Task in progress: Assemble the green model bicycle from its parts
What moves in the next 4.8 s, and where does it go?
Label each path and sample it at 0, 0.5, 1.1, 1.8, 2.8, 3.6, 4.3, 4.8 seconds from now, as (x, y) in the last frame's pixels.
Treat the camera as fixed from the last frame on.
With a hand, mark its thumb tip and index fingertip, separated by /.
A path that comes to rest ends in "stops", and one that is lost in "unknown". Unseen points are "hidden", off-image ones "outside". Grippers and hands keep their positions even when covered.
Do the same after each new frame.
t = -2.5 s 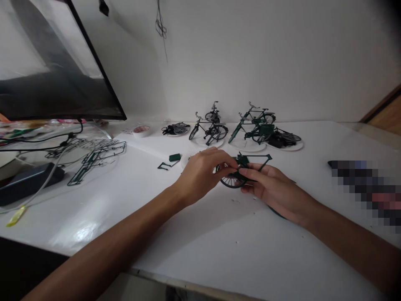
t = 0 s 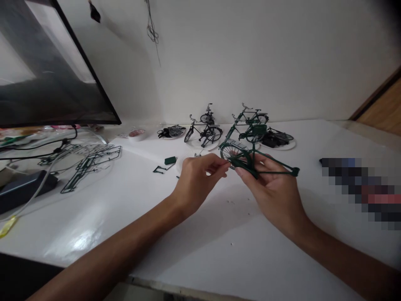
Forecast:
green model bicycle frame with rear wheel: (247, 161) (247, 161) (238, 168) (237, 170) (233, 174) stops
left hand: (228, 165)/(227, 169) (226, 168)/(224, 168) (226, 169)/(224, 172) (225, 163)/(232, 158) (216, 167)/(219, 169) (207, 158)/(220, 153) (213, 173)/(215, 178) (216, 169)/(212, 176)
right hand: (237, 167)/(239, 157) (235, 168)/(240, 160) (231, 169)/(229, 169) (237, 163)/(231, 166) (231, 172)/(229, 167) (229, 174)/(229, 168) (229, 174)/(227, 168) (227, 175)/(231, 167)

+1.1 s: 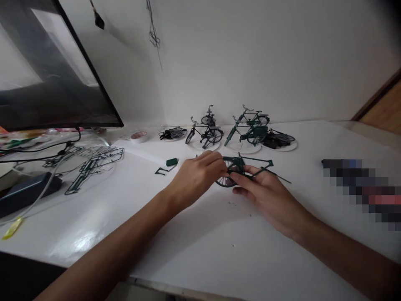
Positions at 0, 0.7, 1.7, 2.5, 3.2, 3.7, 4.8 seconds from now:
green model bicycle frame with rear wheel: (238, 170) (238, 172) (233, 175) (233, 176) (234, 176) (234, 177) (243, 169)
left hand: (226, 171)/(224, 174) (225, 164)/(232, 160) (216, 168)/(220, 171) (207, 159)/(221, 154) (214, 174)/(216, 180) (216, 170)/(212, 178) (223, 169)/(226, 168)
right hand: (232, 171)/(229, 171) (237, 164)/(231, 168) (231, 173)/(230, 168) (230, 175)/(229, 169) (230, 175)/(228, 169) (228, 176)/(231, 168) (234, 179)/(242, 161)

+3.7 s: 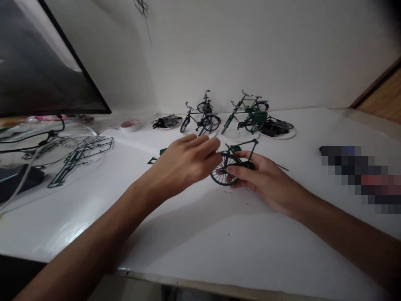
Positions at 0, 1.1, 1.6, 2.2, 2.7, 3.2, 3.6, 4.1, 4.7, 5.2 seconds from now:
green model bicycle frame with rear wheel: (232, 165) (243, 155) (242, 154) (239, 159) (236, 162) (241, 155) (244, 151) (242, 150) (234, 145) (236, 139)
left hand: (214, 157)/(209, 166) (221, 155)/(224, 154) (216, 157)/(221, 155) (218, 157)/(221, 158) (215, 160)/(220, 159) (212, 146)/(215, 145) (225, 146)/(223, 159) (233, 149)/(232, 151) (229, 151)/(231, 155) (239, 157)/(237, 148)
right hand: (226, 164)/(230, 156) (233, 166)/(241, 147) (233, 165)/(244, 147) (230, 170)/(240, 152) (230, 172)/(239, 153) (236, 156)/(243, 146) (240, 153)/(244, 143) (238, 159)/(242, 142) (235, 156)/(264, 123) (247, 156)/(242, 156)

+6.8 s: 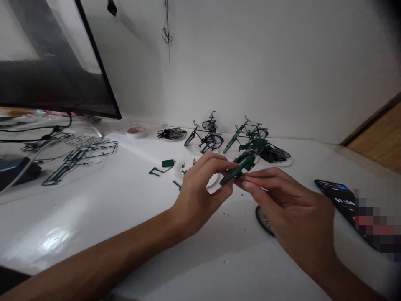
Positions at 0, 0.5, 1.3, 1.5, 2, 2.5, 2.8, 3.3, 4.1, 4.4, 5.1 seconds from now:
green model bicycle frame with rear wheel: (242, 166) (246, 170) (244, 168) (244, 169) (238, 171) (240, 172) (240, 173) (242, 176) (236, 181) (240, 184) (235, 181)
left hand: (231, 179)/(240, 170) (234, 181)/(246, 171) (233, 175)/(238, 169) (235, 175)/(235, 161) (238, 175)/(239, 171) (235, 178)/(237, 173) (237, 181)/(238, 175) (239, 177)/(242, 174) (237, 173)/(235, 176) (238, 175)/(238, 179) (234, 174)/(236, 177)
right hand: (247, 185)/(245, 184) (252, 188)/(252, 187) (247, 178)/(246, 174) (245, 180)/(248, 177) (249, 184)/(245, 183) (251, 186)/(248, 187) (251, 185)/(253, 189) (254, 185)/(254, 187) (251, 182)/(250, 188) (254, 180)/(253, 188) (244, 182)/(246, 190)

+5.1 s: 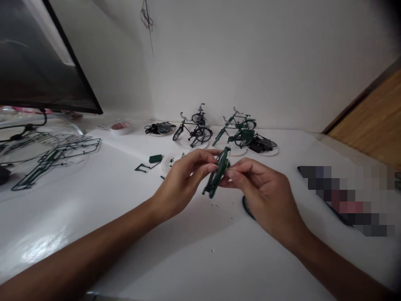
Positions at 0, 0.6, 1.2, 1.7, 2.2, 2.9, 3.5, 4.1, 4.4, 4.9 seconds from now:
green model bicycle frame with rear wheel: (219, 171) (225, 163) (225, 162) (225, 164) (225, 161) (225, 166) (225, 169) (227, 172) (232, 170) (225, 168)
left hand: (217, 163)/(220, 167) (217, 163)/(223, 162) (219, 167)/(215, 168) (218, 168)/(214, 171) (220, 171)/(219, 172) (221, 166)/(220, 159) (221, 172)/(222, 157) (222, 169)/(225, 163) (230, 178)/(233, 157) (227, 173)/(223, 158)
right hand: (228, 171)/(230, 179) (226, 171)/(223, 176) (226, 173)/(227, 185) (224, 174)/(224, 186) (223, 174)/(227, 181) (229, 173)/(231, 177) (231, 172)/(231, 181) (237, 174)/(237, 180) (238, 167)/(242, 175) (222, 177)/(221, 170)

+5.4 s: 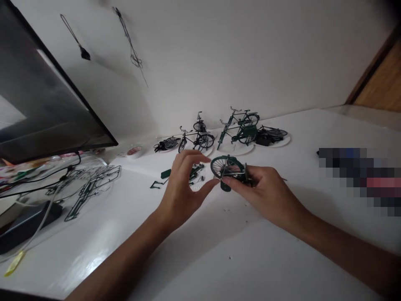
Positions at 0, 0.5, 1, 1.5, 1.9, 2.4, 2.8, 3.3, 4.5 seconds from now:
green model bicycle frame with rear wheel: (230, 171) (228, 171) (225, 184) (224, 187) (224, 185) (221, 185) stops
left hand: (219, 179)/(212, 163) (218, 178)/(220, 180) (215, 177)/(217, 181) (216, 179)/(215, 190) (215, 181)/(207, 195) (212, 180)/(209, 191) (212, 184)/(209, 193) (213, 185)/(207, 194) (213, 184)/(202, 197)
right hand: (225, 176)/(233, 186) (225, 179)/(222, 178) (225, 174)/(219, 173) (226, 177)/(224, 175) (225, 176)/(222, 175) (224, 181)/(223, 174) (226, 181)/(223, 174) (223, 184)/(221, 177) (222, 184)/(222, 178)

